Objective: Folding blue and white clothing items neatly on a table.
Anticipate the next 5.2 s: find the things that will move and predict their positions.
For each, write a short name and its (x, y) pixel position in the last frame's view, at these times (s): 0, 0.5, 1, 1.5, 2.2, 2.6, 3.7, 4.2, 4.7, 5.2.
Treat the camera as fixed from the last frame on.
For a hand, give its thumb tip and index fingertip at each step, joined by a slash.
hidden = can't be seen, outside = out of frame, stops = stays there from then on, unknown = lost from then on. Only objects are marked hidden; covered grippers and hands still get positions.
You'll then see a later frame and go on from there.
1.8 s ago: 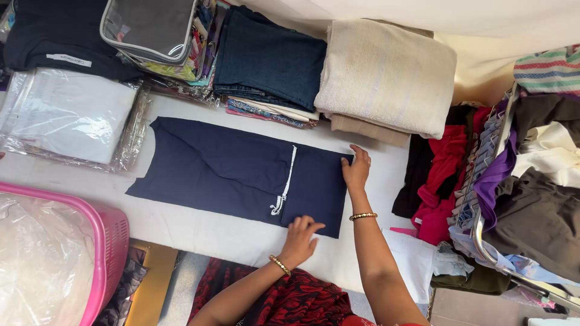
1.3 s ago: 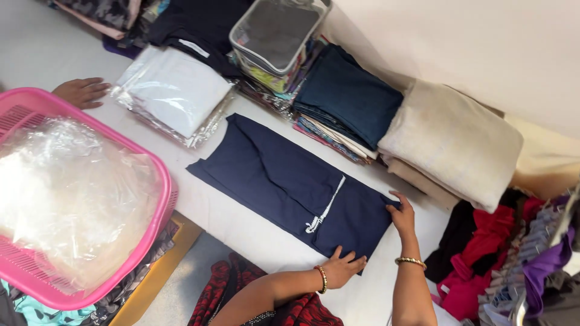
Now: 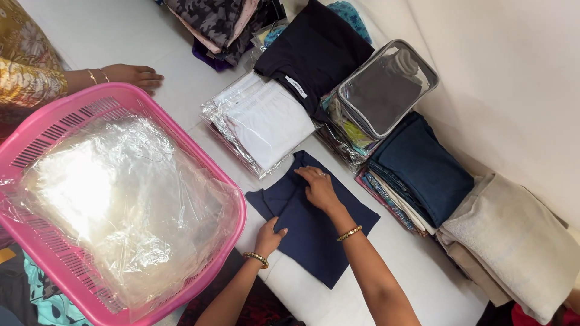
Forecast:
navy blue top with buttons and white trim: (313, 220) (304, 227) (314, 214) (353, 250) (377, 284) (365, 285) (371, 234) (339, 246) stops
left hand: (286, 230)/(277, 217) (277, 224)/(271, 214) (284, 204)/(278, 193) (318, 242)/(314, 229) (338, 311)/(333, 287) (326, 302)/(327, 285) (330, 295)/(363, 271) (291, 284)/(311, 269) (313, 194)/(303, 176) (303, 225)/(297, 203)

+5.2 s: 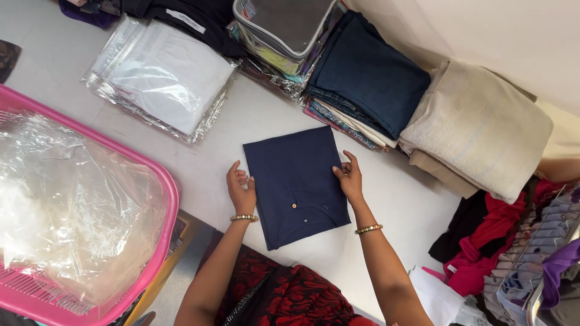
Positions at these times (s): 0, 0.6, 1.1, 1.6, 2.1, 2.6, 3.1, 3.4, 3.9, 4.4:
navy blue top with buttons and white trim: (295, 186) (288, 190) (288, 191) (290, 202) (279, 165) (278, 146) (280, 146) (277, 144) (285, 177) (288, 179)
left hand: (253, 181)/(238, 163) (271, 239)/(252, 214) (276, 248)/(265, 219) (256, 182)/(261, 169) (262, 207)/(258, 193) (260, 183)/(255, 160) (274, 243)/(286, 225) (272, 234)/(288, 218) (304, 251)/(312, 241) (290, 208)/(291, 193)
right hand: (332, 168)/(342, 151) (330, 218)/(340, 203) (327, 221)/(327, 220) (320, 166)/(318, 167) (318, 195)/(327, 178) (323, 167)/(327, 164) (326, 205)/(344, 191) (333, 213)/(345, 195) (353, 219)/(364, 202) (343, 209)/(344, 204)

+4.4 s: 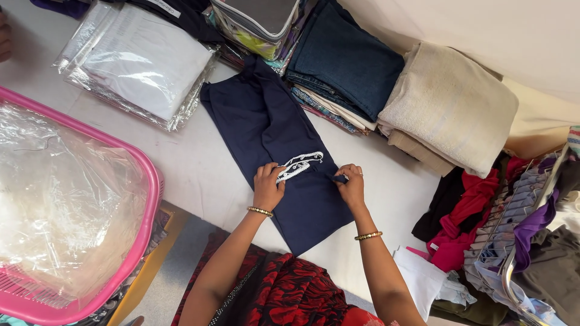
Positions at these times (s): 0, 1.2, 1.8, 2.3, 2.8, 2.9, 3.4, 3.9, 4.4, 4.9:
navy blue top with buttons and white trim: (279, 154) (280, 151) (280, 152) (280, 139) (284, 147) (293, 156) (298, 180) stops
left hand: (283, 182)/(283, 167) (279, 196)/(276, 183) (282, 189)/(281, 171) (224, 91)/(207, 94) (234, 107)/(232, 101) (246, 131)/(243, 122) (284, 230)/(287, 228) (264, 189)/(249, 180) (272, 202)/(249, 187) (254, 185)/(252, 177)
right hand: (334, 181)/(335, 176) (330, 165)/(333, 156) (296, 161)/(298, 142) (268, 51)/(280, 44) (279, 80)/(278, 69) (302, 88)/(296, 81) (356, 192)/(347, 187) (345, 192)/(348, 185) (343, 193)/(346, 186) (340, 189)/(342, 170)

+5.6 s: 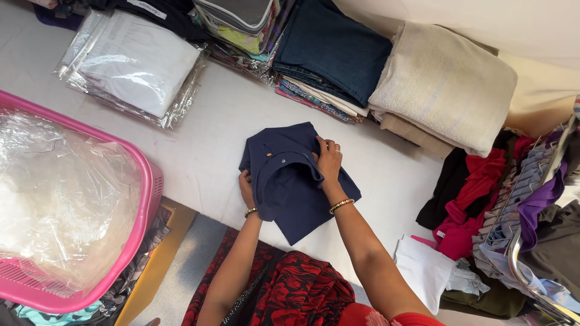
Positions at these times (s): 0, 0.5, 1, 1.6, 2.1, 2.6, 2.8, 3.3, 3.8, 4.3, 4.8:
navy blue top with buttons and white trim: (295, 178) (291, 179) (292, 180) (294, 179) (292, 182) (302, 184) (301, 183) (323, 176) (329, 170) (328, 170) (331, 173)
left hand: (257, 177)/(247, 169) (254, 177)/(240, 171) (255, 208)/(238, 181) (255, 214)/(245, 194) (272, 234)/(279, 209) (286, 245)/(299, 224) (263, 201)/(251, 193) (290, 152)/(279, 136) (298, 181)/(291, 178) (291, 191)/(292, 180) (302, 155)/(301, 156)
right hand: (313, 154)/(317, 135) (308, 153)/(315, 133) (305, 179)/(328, 158) (325, 187)/(337, 163) (326, 185)/(337, 174) (360, 177)/(360, 174) (346, 172)/(355, 162) (354, 192)/(359, 185) (361, 193)/(364, 202) (359, 201)/(355, 199) (372, 173)/(379, 168)

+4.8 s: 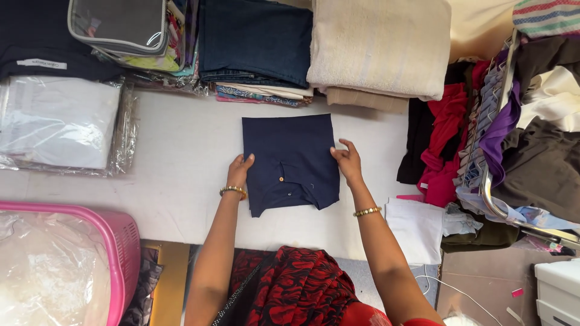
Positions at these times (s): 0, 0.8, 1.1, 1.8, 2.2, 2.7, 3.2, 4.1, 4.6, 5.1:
left hand: (254, 156)/(255, 155) (264, 185)/(262, 176) (259, 194)/(255, 186) (266, 156)/(250, 138) (311, 176)/(312, 154) (247, 149)/(244, 140) (249, 154)/(249, 148) (274, 185)/(270, 191) (320, 164)/(337, 171) (324, 164)/(338, 169)
right hand: (330, 150)/(337, 141) (327, 179)/(340, 163) (329, 187)/(334, 177) (323, 166)/(330, 157) (328, 148)/(331, 141) (322, 137)/(333, 128) (317, 160)/(336, 142) (319, 189)/(341, 176) (314, 198)/(337, 195) (328, 198)/(338, 192)

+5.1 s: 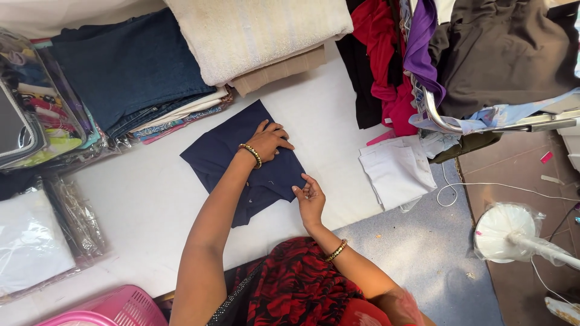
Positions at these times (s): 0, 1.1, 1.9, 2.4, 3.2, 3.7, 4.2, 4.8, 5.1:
navy blue top with buttons and white trim: (245, 161) (246, 166) (243, 174) (244, 173) (250, 167) (247, 171) (246, 172) (242, 173) (241, 174)
left hand: (274, 154)/(290, 152) (280, 128)/(277, 124) (228, 227)/(220, 219) (210, 178)/(207, 179) (219, 177)/(214, 176) (195, 161)/(188, 153) (227, 207)/(227, 212) (236, 222)/(214, 210) (247, 216)/(236, 198)
right hand: (293, 186)/(300, 174) (303, 176)/(309, 184) (279, 180)/(274, 180) (274, 179)/(276, 179) (278, 168)/(283, 161) (274, 140)/(273, 131) (272, 193)/(270, 176) (280, 201)/(273, 182) (298, 194)/(278, 185)

